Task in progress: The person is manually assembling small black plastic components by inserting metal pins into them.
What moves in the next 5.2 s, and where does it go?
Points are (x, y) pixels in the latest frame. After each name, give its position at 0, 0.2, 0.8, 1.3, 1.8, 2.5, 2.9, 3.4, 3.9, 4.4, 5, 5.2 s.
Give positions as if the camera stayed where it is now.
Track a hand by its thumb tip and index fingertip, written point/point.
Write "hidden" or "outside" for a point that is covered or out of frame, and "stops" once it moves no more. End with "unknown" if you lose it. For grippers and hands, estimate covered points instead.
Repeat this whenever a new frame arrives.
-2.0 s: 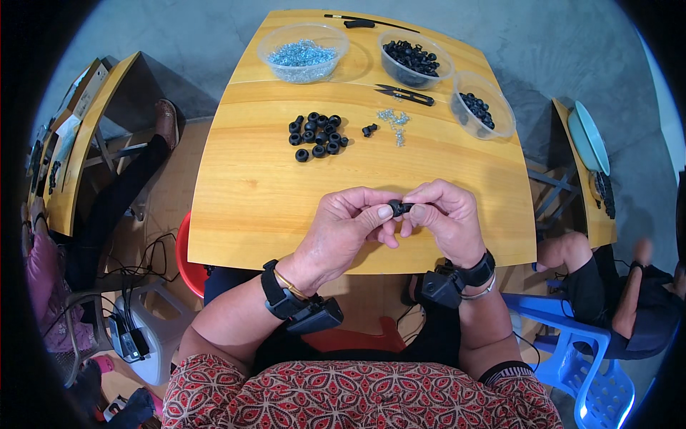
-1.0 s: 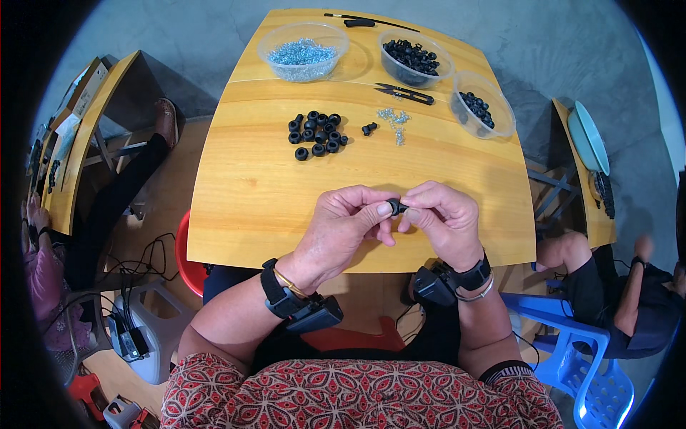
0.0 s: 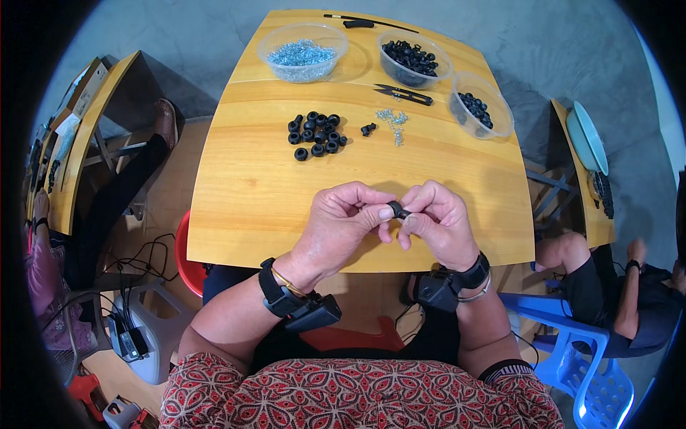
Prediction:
round black plastic housing: (394, 208) (392, 206) (391, 202) (390, 202) (390, 202) (392, 209) (393, 213) (404, 211) (403, 224) (406, 241) (423, 222) (425, 220)
small black plastic plunger: (404, 214) (401, 213) (400, 207) (395, 213) (390, 215) (394, 219) (396, 224) (406, 221) (405, 235) (408, 251) (423, 235) (430, 231)
left hand: (386, 210)/(390, 205) (384, 208)/(390, 203) (384, 206)/(391, 194) (385, 209)/(395, 191) (386, 209)/(391, 182) (389, 212)/(398, 191) (391, 217)/(398, 189) (392, 220)/(389, 176) (429, 281)/(429, 194) (438, 282)/(432, 222) (421, 242)/(421, 198) (413, 226)/(423, 236)
right hand: (404, 222)/(411, 213) (400, 219)/(407, 213) (401, 210)/(407, 211) (391, 220)/(402, 220) (392, 218)/(396, 205) (393, 226)/(387, 197) (384, 233)/(383, 200) (392, 227)/(390, 202) (383, 251)/(390, 216) (384, 256)/(396, 232) (397, 241)/(413, 214) (404, 240)/(420, 207)

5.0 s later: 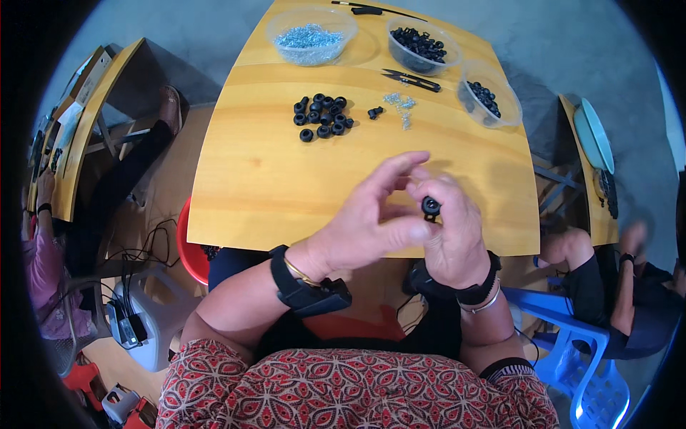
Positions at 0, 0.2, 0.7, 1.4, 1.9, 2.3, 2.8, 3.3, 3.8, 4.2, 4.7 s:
round black plastic housing: (430, 205) (432, 202) (414, 198) (426, 236) (424, 237) (442, 207) (435, 205) (429, 199) (424, 201) (424, 203) (433, 199)
small black plastic plunger: (430, 218) (436, 214) (419, 214) (426, 248) (435, 234) (442, 223) (435, 219) (432, 210) (428, 215) (428, 217) (438, 212)
left hand: (428, 224)/(428, 180) (419, 207)/(430, 220) (411, 199)/(423, 210) (464, 277)/(454, 215) (463, 245)/(445, 233) (432, 198)/(434, 186) (421, 192)/(427, 219) (415, 193)/(429, 209) (421, 199)/(427, 218) (418, 201)/(427, 219) (424, 196)/(432, 213)
right hand: (402, 223)/(420, 196) (410, 223)/(427, 188) (390, 229)/(405, 192) (390, 263)/(408, 225) (394, 253)/(408, 223) (414, 238)/(427, 198) (413, 240)/(417, 192) (409, 226)/(414, 186) (403, 231)/(409, 188) (401, 233)/(406, 186) (421, 229)/(416, 182)

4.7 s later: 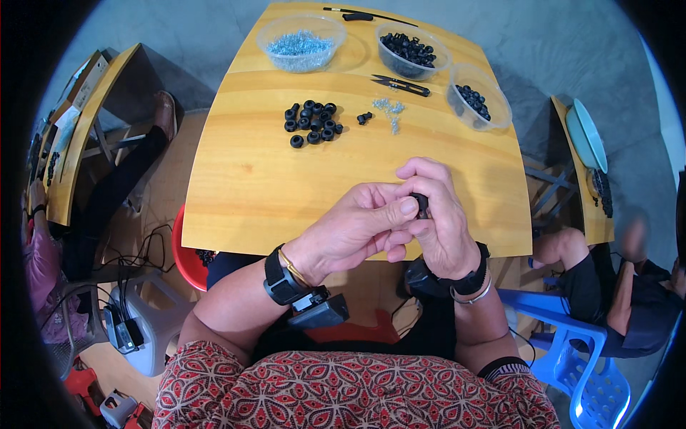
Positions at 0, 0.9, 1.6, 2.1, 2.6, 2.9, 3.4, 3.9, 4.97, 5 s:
round black plastic housing: (419, 202) (427, 222) (443, 277) (426, 266) (456, 222) (441, 217) (443, 209) (442, 227) (451, 219) (458, 216)
small black plastic plunger: (423, 214) (430, 236) (444, 292) (427, 279) (458, 238) (445, 233) (446, 223) (443, 240) (453, 233) (459, 230)
left hand: (410, 199)/(419, 216) (464, 265)/(447, 193) (474, 295)/(465, 245) (463, 276)/(446, 276) (441, 225)/(450, 219) (438, 213)/(456, 213) (430, 209)/(439, 204) (474, 288)/(466, 187) (466, 240)/(453, 187) (459, 231)/(447, 179)
right hand: (407, 232)/(402, 186) (413, 257)/(409, 210) (411, 302)/(412, 252) (400, 285)/(406, 251) (448, 263)/(439, 197) (424, 256)/(420, 195) (436, 244)/(424, 191) (414, 256)/(419, 213) (424, 246)/(433, 207) (431, 244)/(438, 202)

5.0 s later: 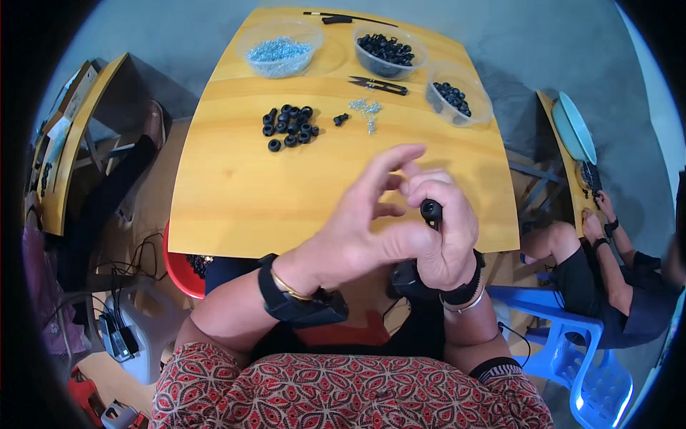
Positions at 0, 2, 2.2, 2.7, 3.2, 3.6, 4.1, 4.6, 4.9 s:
round black plastic housing: (431, 209) (413, 227) (410, 226) (427, 207) (407, 196) (405, 197) (399, 200) (395, 188) (396, 190)
small black plastic plunger: (433, 223) (414, 237) (412, 238) (430, 219) (413, 208) (419, 202) (409, 201) (406, 192) (409, 191)
left hand: (432, 224)/(421, 173) (439, 259)/(431, 198) (435, 259)/(429, 199) (400, 187)/(417, 196) (394, 195)/(412, 201) (393, 200)/(406, 195) (393, 204)/(404, 202) (379, 184)/(396, 182) (385, 184)/(400, 187)
right hand: (402, 238)/(411, 196) (390, 248)/(395, 222) (387, 245)/(391, 222) (415, 233)/(413, 193) (397, 217)/(412, 189) (407, 210)/(419, 196) (404, 211)/(411, 200) (411, 200)/(412, 187) (414, 197)/(416, 189)

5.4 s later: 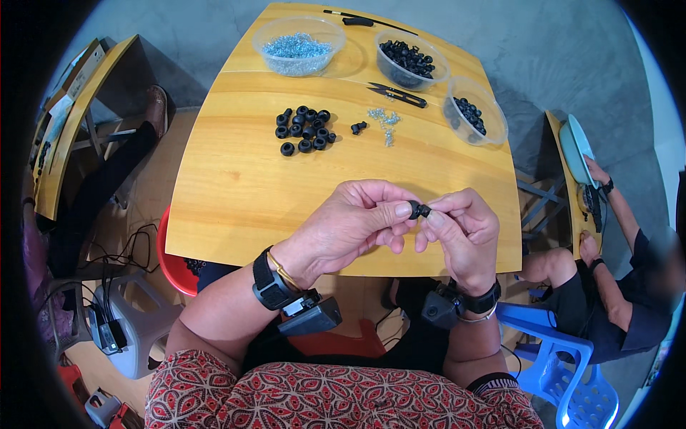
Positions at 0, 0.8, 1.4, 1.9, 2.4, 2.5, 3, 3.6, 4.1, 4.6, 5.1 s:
small black plastic plunger: (424, 211) (423, 210) (417, 218) (417, 221) (418, 220) (418, 220) (415, 214) (417, 213) (414, 220) (420, 230) (420, 229)
left hand: (402, 208)/(417, 207) (402, 204)/(411, 202) (405, 210)/(410, 210) (405, 209)/(411, 213) (407, 210)/(413, 211) (407, 211)/(413, 212) (405, 206)/(406, 203) (406, 210)/(413, 202) (403, 208)/(417, 201) (413, 223)/(403, 160) (407, 224)/(391, 157)
right hand: (431, 219)/(434, 209) (430, 218)/(434, 210) (422, 224)/(428, 220) (421, 228)/(427, 227) (425, 221)/(429, 222) (424, 222)/(429, 222) (422, 218)/(428, 219) (416, 221)/(423, 215) (407, 242)/(427, 182) (401, 245)/(411, 190) (418, 239)/(396, 200)

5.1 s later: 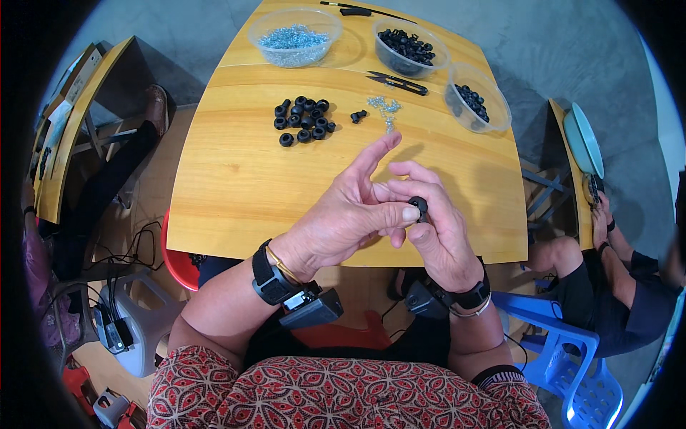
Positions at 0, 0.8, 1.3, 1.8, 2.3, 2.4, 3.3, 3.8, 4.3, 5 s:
round black plastic housing: (418, 206) (445, 216) (449, 262) (454, 264) (469, 239) (466, 236) (439, 220) (436, 208) stops
small black plastic plunger: (421, 218) (444, 227) (449, 274) (453, 276) (472, 254) (469, 252) (446, 229) (443, 215) stops
left hand: (408, 212)/(390, 144) (411, 246)/(399, 146) (465, 306)/(470, 226) (466, 300)/(472, 216) (434, 214)/(449, 239) (433, 213)/(448, 238) (424, 205)/(435, 219) (420, 203)/(435, 209) (419, 208)/(431, 211) (417, 208)/(427, 209)
right hand: (419, 228)/(396, 188) (422, 237)/(424, 207) (424, 301)/(427, 248) (438, 292)/(436, 249) (475, 276)/(443, 224) (477, 274)/(438, 221) (455, 240)/(416, 202) (437, 228)/(450, 203) (430, 232)/(454, 228) (430, 226)/(456, 224)

